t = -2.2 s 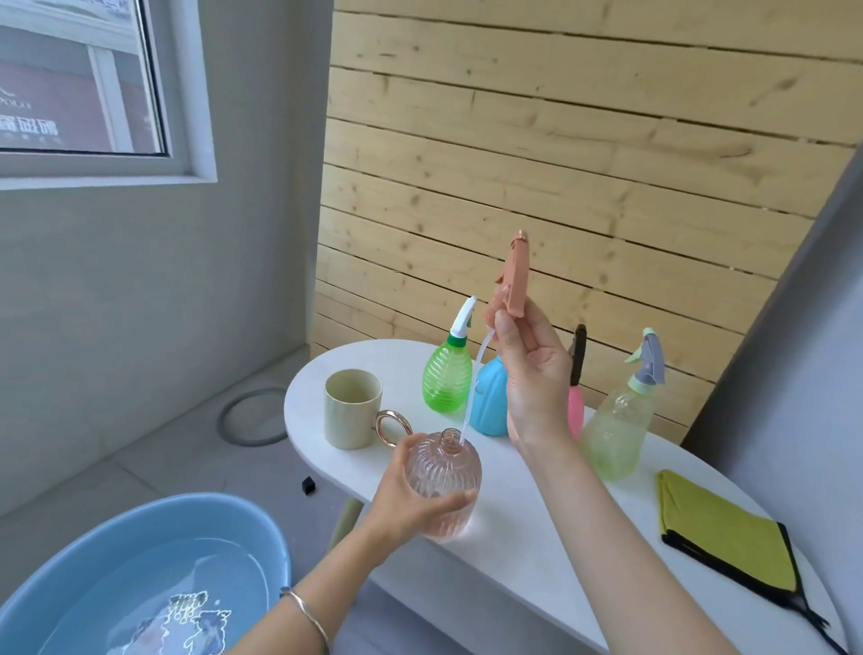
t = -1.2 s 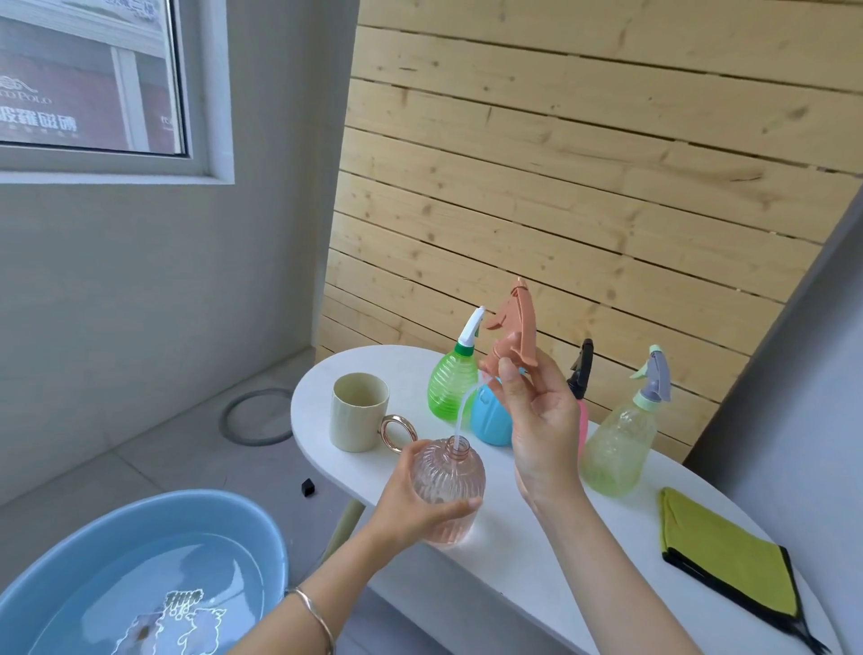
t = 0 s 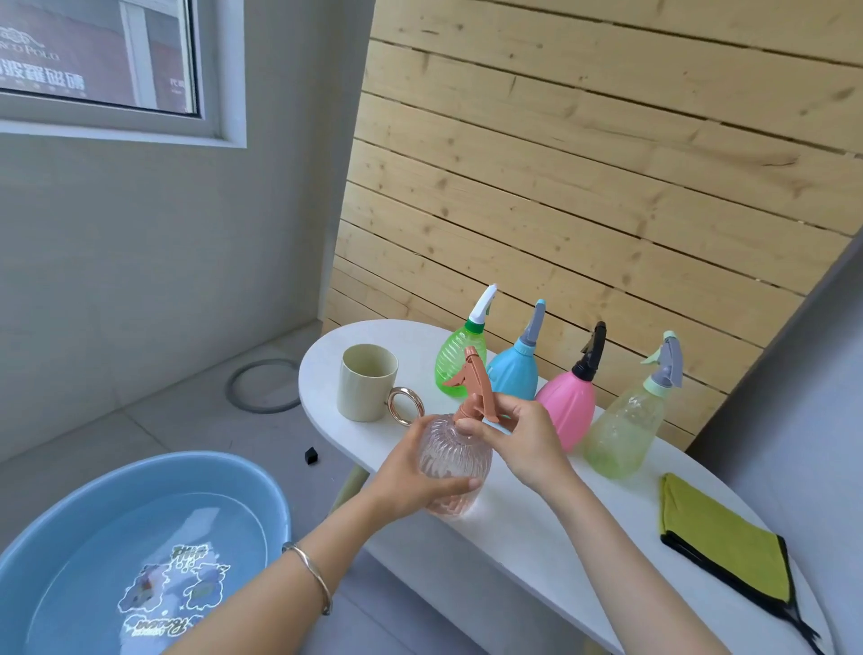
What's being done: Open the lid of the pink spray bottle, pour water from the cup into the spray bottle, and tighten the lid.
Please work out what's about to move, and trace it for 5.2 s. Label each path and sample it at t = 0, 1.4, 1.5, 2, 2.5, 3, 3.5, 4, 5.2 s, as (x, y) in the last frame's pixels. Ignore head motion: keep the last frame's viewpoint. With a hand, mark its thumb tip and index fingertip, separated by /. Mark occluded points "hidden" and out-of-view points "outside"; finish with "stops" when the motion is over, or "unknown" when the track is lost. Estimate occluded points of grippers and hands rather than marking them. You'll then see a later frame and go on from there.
salmon pink spray head: (476, 386) (488, 396) (492, 396) (504, 391) (510, 399) (516, 423) (474, 428) (485, 402) (492, 395)
left hand: (475, 482)/(452, 425) (479, 494)/(449, 418) (483, 494)/(447, 414) (507, 400)/(506, 398) (483, 392)/(514, 386) (540, 389)/(512, 402) (503, 401)/(519, 348) (484, 393)/(501, 382) (483, 491)/(461, 422)
right hand: (457, 424)/(461, 409) (450, 412)/(462, 414) (454, 413)/(464, 414) (469, 418)/(469, 408) (477, 420)/(477, 400) (467, 422)/(490, 399) (482, 424)/(472, 407) (468, 422)/(470, 407) (472, 425)/(470, 411)

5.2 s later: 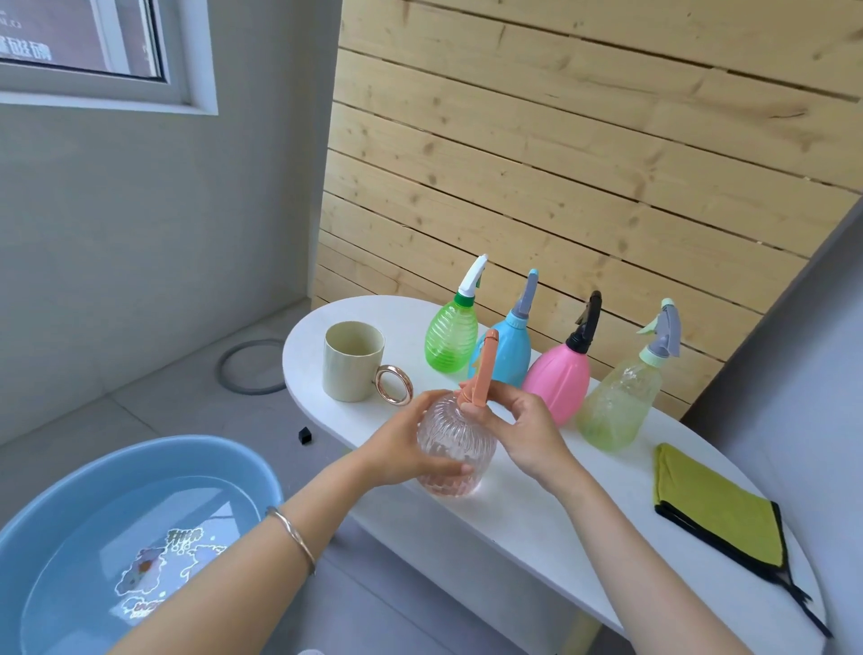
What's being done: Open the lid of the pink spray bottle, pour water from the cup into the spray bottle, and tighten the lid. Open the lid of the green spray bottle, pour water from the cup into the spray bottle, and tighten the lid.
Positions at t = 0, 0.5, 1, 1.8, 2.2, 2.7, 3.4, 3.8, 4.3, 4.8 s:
clear pink ribbed bottle: (454, 443) (458, 440) (454, 440) (426, 272) (388, 298) (398, 319) (400, 311) stops
salmon pink spray head: (481, 371) (482, 369) (483, 370) (464, 193) (408, 237) (414, 265) stops
green ribbed bottle: (450, 338) (450, 338) (450, 338) (450, 338) (450, 338) (450, 338) (450, 338) (448, 336) (455, 293) (462, 301)
white spray head with green collar: (472, 278) (472, 278) (472, 278) (472, 278) (472, 278) (472, 278) (472, 278) (473, 277) (504, 210) (538, 175)
left hand: (474, 470)/(451, 400) (474, 468)/(457, 393) (471, 467)/(453, 397) (376, 287)/(365, 279) (365, 269)/(372, 283) (385, 278)/(389, 299) (392, 299)/(387, 302) (424, 313)/(416, 310) (470, 326)/(433, 238) (439, 272)/(459, 292)
right hand: (461, 403)/(458, 388) (457, 398)/(453, 374) (453, 401)/(460, 386) (437, 209)/(439, 206) (387, 251)/(390, 246) (395, 276)/(397, 271) (429, 300)/(428, 286) (449, 294)/(465, 287) (470, 225)/(479, 228) (519, 185)/(488, 207)

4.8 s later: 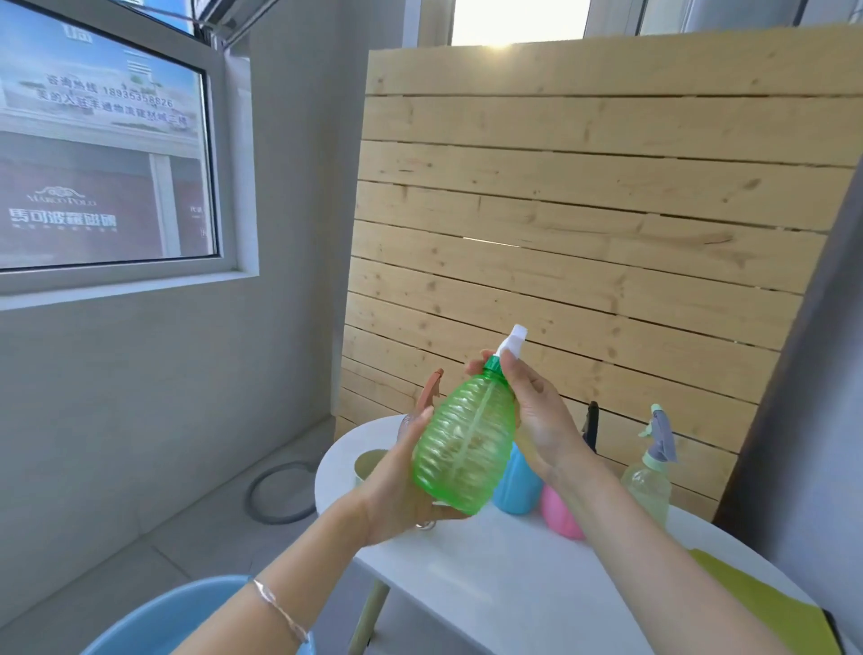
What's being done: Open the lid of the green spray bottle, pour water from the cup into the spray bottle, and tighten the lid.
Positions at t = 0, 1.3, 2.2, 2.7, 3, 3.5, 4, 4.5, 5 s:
green ribbed bottle: (467, 440) (467, 466) (416, 516) (409, 534) (382, 536) (238, 558) outside outside outside
white spray head with green collar: (508, 347) (469, 367) (495, 518) (485, 546) (479, 553) (479, 553) hidden hidden hidden
cream mug with gold handle: (369, 467) (369, 467) (369, 467) (369, 467) (369, 467) (335, 482) (202, 632) outside outside
left hand: (446, 415)/(466, 425) (475, 430)/(475, 428) (440, 506)/(426, 484) (433, 525)/(418, 500) (406, 532)/(399, 507) (255, 546)/(249, 523) (111, 648)/(108, 634) outside outside
right hand: (498, 351)/(477, 367) (464, 384)/(447, 389) (495, 538)/(500, 523) (486, 557)/(489, 546) (446, 498)/(445, 498) (392, 469)/(385, 493) (235, 591)/(249, 608) (228, 647)/outside outside

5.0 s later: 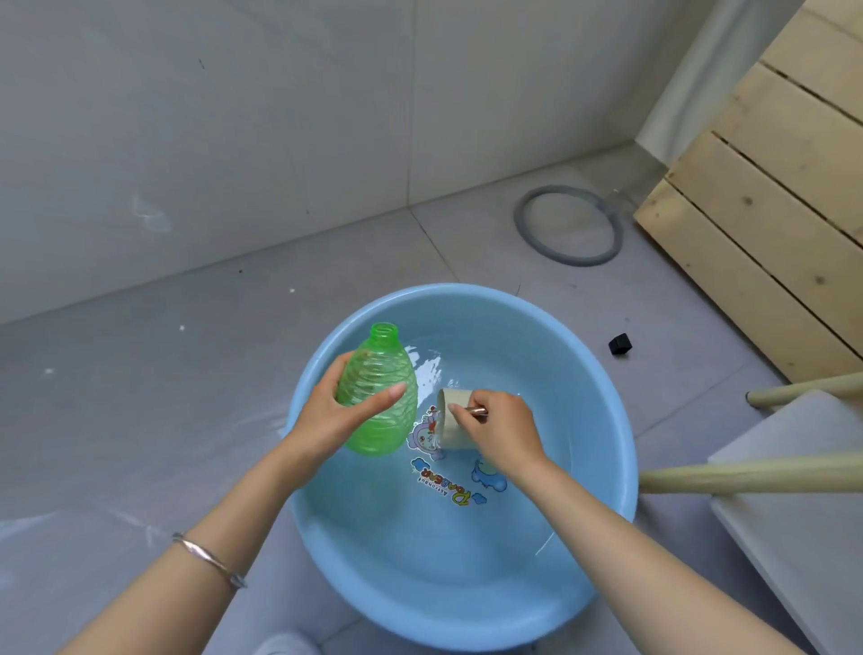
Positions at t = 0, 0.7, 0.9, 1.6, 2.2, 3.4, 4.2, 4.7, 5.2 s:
green ribbed bottle: (376, 392) (395, 406) (415, 416) (423, 425) (422, 425) (429, 431) stops
cream mug with gold handle: (457, 419) (499, 402) (516, 401) (513, 407) (511, 404) (515, 398) (512, 391) (506, 387) (498, 381)
left hand: (402, 392)/(387, 363) (424, 423)/(396, 374) (447, 446)/(421, 381) (452, 466)/(430, 394) (448, 466)/(423, 400) (456, 473)/(428, 399) stops
right hand: (453, 400)/(478, 424) (563, 385)/(601, 420) (595, 387)/(618, 416) (563, 373)/(594, 408) (559, 366)/(609, 403) (546, 364)/(603, 392) (541, 363)/(599, 391) (526, 369)/(586, 393) (518, 378)/(573, 398)

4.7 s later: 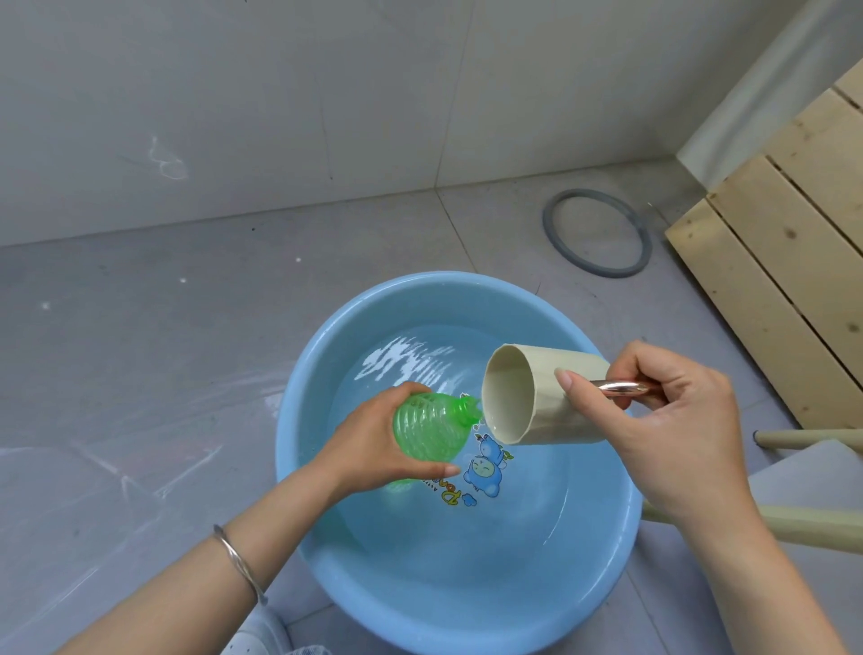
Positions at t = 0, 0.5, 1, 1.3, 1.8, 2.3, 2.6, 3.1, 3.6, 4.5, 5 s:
green ribbed bottle: (433, 425) (434, 426) (434, 425) (432, 424) (415, 427) (413, 427) (412, 425) (420, 421) stops
cream mug with gold handle: (543, 394) (540, 387) (536, 375) (529, 377) (525, 429) (511, 437) (515, 436) (543, 399) (531, 407) (542, 404) (546, 398)
left hand: (459, 472)/(434, 394) (459, 473)/(435, 393) (460, 471)/(434, 396) (460, 470)/(432, 394) (446, 467)/(417, 401) (445, 464)/(414, 398) (445, 462)/(414, 399) (451, 464)/(422, 390) stops
right hand: (556, 376)/(619, 412) (548, 384)/(606, 415) (530, 389)/(589, 423) (524, 393)/(579, 428) (538, 395)/(569, 430) (512, 412)/(543, 447) (550, 406)/(585, 443) (623, 375)/(661, 434) (588, 377)/(644, 437) (574, 366)/(628, 421) (580, 367)/(642, 424)

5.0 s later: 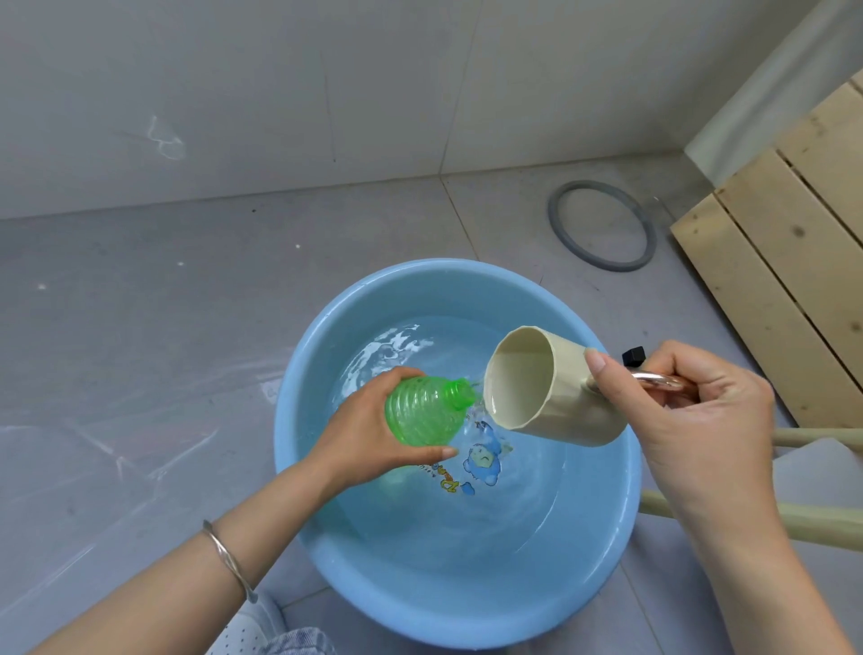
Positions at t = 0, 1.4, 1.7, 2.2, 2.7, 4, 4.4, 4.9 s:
cream mug with gold handle: (553, 386) (552, 366) (549, 365) (544, 378) (523, 430) (549, 393) stops
right hand: (590, 356)/(651, 415) (558, 367)/(623, 415) (539, 371)/(595, 423) (573, 358)/(624, 410) (520, 409)/(562, 437) (626, 365)/(679, 421) (590, 361)/(650, 418) (590, 362)/(650, 419)

